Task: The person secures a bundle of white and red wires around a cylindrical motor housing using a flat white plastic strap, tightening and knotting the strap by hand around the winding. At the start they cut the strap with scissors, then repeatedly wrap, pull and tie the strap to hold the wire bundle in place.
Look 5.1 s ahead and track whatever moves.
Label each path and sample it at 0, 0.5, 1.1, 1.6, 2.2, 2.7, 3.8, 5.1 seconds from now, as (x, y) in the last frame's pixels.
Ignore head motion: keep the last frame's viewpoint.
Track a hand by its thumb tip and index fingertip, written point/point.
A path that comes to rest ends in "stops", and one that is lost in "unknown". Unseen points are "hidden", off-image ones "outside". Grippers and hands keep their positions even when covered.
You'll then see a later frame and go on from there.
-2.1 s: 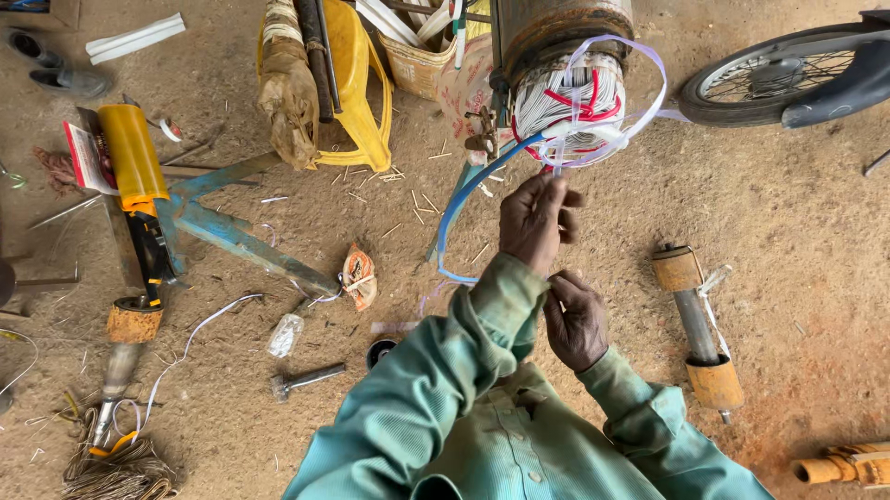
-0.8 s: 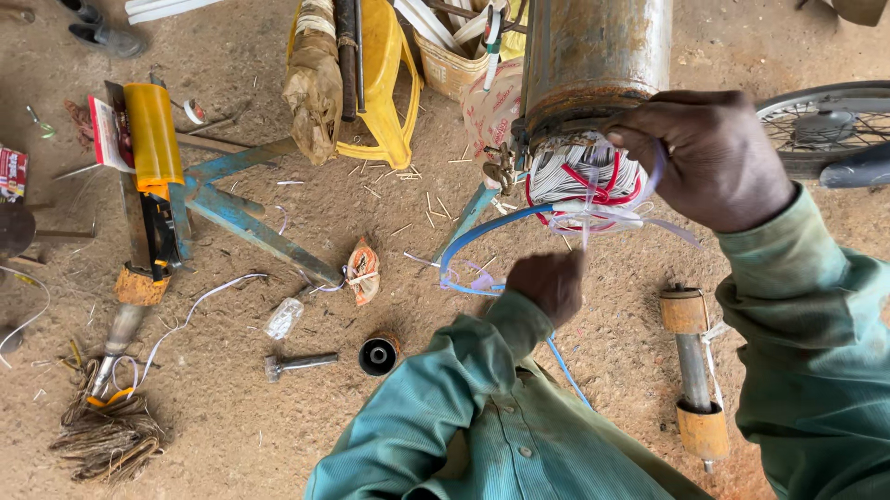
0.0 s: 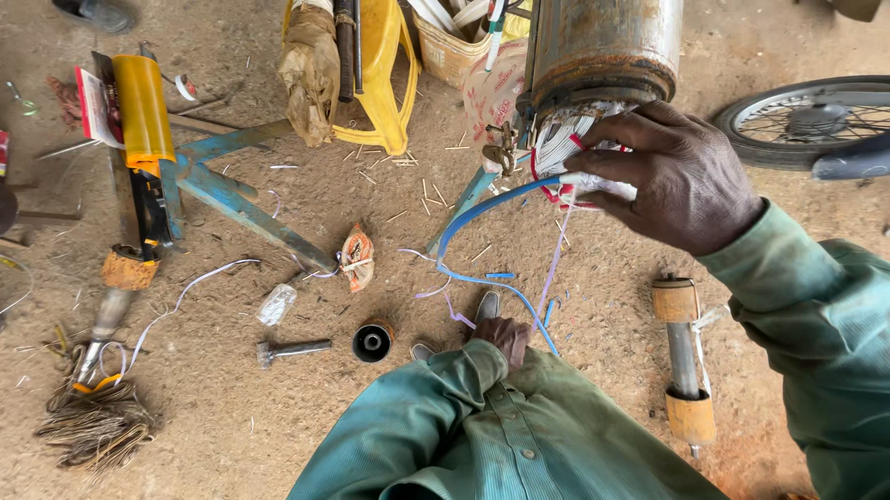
flat white plastic strap: (559, 250) (569, 254) (607, 290) (600, 273) (416, 315) (416, 315) (494, 261) (577, 270)
left hand: (527, 342)/(525, 340) (525, 357)/(530, 350) (575, 421)/(577, 417) (547, 372)/(536, 371) (583, 165)/(559, 135) (580, 160)/(571, 134) (582, 202)/(584, 205) (534, 198)/(549, 242)
right hand: (586, 200)/(578, 160) (593, 186)/(603, 162) (593, 173)/(601, 155) (607, 164)/(584, 144) (589, 162)/(575, 140) (599, 150)/(590, 130) (591, 159)/(600, 96) (615, 144)/(590, 127)

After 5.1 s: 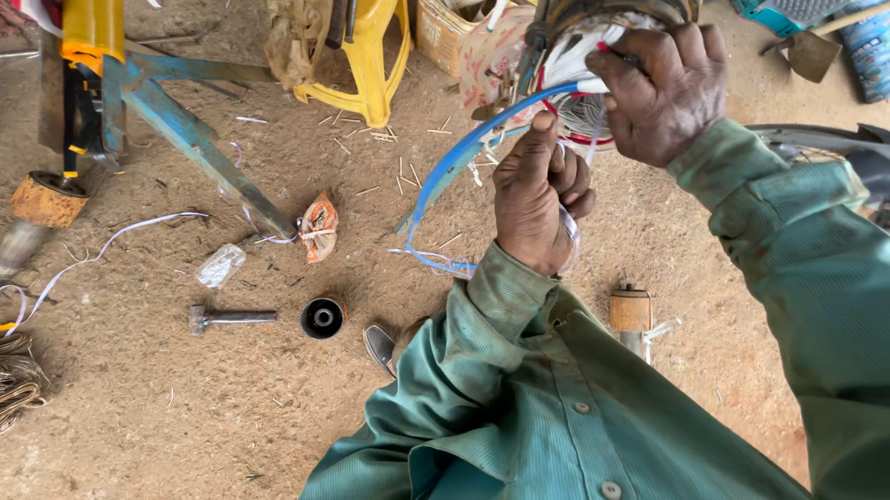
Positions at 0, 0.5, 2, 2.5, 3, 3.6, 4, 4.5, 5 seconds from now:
flat white plastic strap: (567, 222) (552, 226) (547, 231) (517, 223) (483, 211) (556, 150) (542, 160) (510, 263) (495, 243)
flat blue cable: (442, 169) (442, 169) (442, 169) (442, 169) (490, 129) (489, 141) (497, 185) (499, 214) (544, 147)
left hand: (540, 120)/(546, 177) (522, 133)/(533, 181) (531, 137)/(533, 183) (485, 131)/(499, 174) (452, 114)/(466, 156) (462, 139)/(472, 156) (483, 172)/(498, 183) (502, 184)/(510, 175) (552, 157)/(564, 163)
right hand: (622, 95)/(602, 66) (608, 97)/(588, 63) (603, 103)/(592, 71) (586, 101)/(590, 72) (580, 119)/(601, 74) (540, 160)/(527, 150) (537, 165)/(529, 152) (529, 185)/(512, 145) (515, 196)/(514, 193)

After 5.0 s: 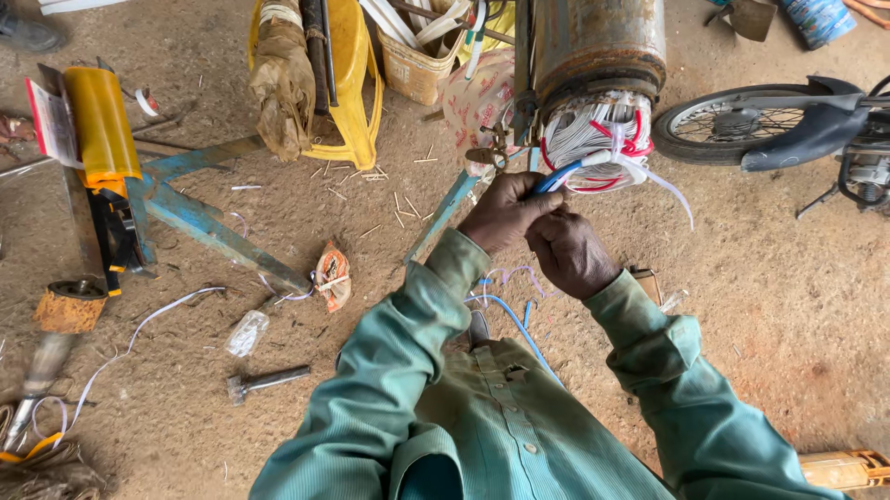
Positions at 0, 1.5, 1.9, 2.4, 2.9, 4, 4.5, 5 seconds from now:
flat white plastic strap: (517, 275) (527, 254) (536, 220) (472, 183) hidden hidden (526, 205) (551, 186)
flat blue cable: (545, 185) (547, 245) (553, 237) (562, 151) stops
cylindrical motor housing with wire windings: (598, 49) (598, 49) (598, 49) (600, 46) (602, 44) outside outside outside
left hand: (556, 195)/(565, 196) (544, 182)/(548, 200) (524, 157)/(532, 175) (563, 87)/(560, 141) (587, 73)/(577, 112) (536, 57)/(525, 101) (557, 66)/(537, 113) (635, 65)/(623, 96)
right hand: (531, 235)/(530, 233) (529, 303)/(516, 289) (546, 313)/(542, 308) (597, 193)/(598, 147) (586, 202)/(579, 165) (550, 178)/(553, 133) (571, 183)/(552, 151) (576, 179)/(579, 159)

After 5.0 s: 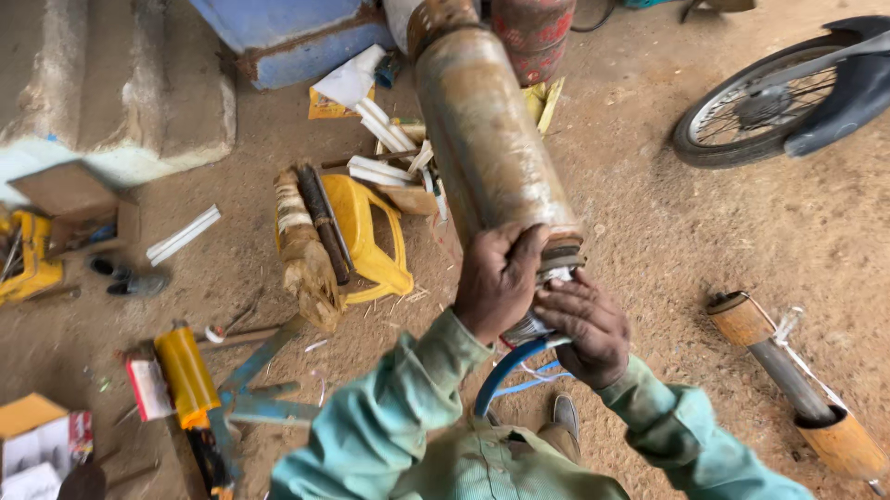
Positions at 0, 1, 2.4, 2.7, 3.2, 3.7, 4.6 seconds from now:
flat white plastic strap: (520, 345) (551, 296) (456, 265) (474, 240) (484, 266) (491, 254) (509, 251)
flat blue cable: (498, 372) (498, 372) (498, 372) (561, 372) (648, 382) (560, 420) (560, 420)
cylindrical motor housing with wire windings: (494, 146) (502, 201) (510, 211) stops
left hand: (538, 232)/(548, 251) (565, 203)/(568, 232) (381, 316)/(378, 309) (570, 387)/(560, 366) (636, 328)/(584, 329) (561, 286)/(515, 282) (550, 288)/(506, 278)
right hand: (549, 321)/(538, 308) (547, 349)/(554, 332) (575, 236)/(595, 243) (569, 214)/(590, 210) (552, 193)/(572, 182) (557, 194)/(583, 183) (554, 210)/(585, 204)

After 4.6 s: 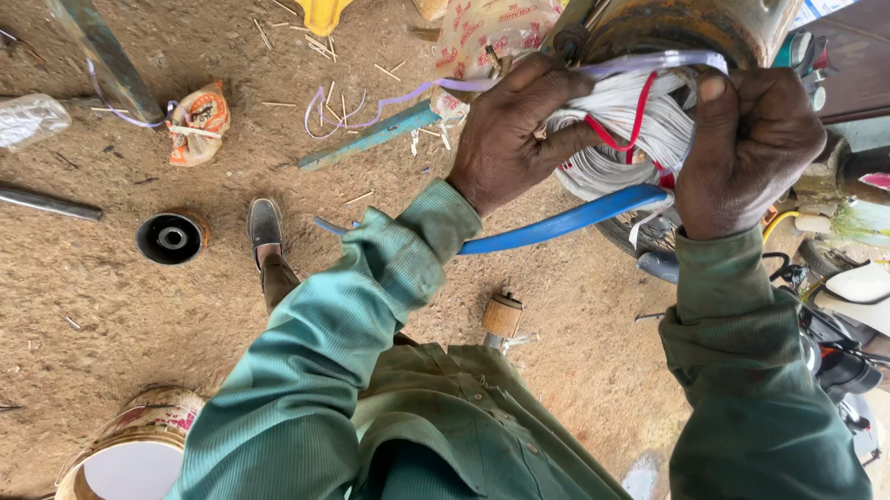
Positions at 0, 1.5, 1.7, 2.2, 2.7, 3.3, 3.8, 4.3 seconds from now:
flat white plastic strap: (598, 69) (389, 52) (252, 30) hidden outside outside outside outside
left hand: (601, 142)/(588, 83) outside unknown
right hand: (715, 78)/(714, 112) (668, 67)/(647, 83) (666, 54)/(641, 59) (750, 19)/(724, 29) (783, 78)/(719, 104) (755, 157)/(723, 159) (743, 184)/(711, 185) (743, 207)/(712, 200)

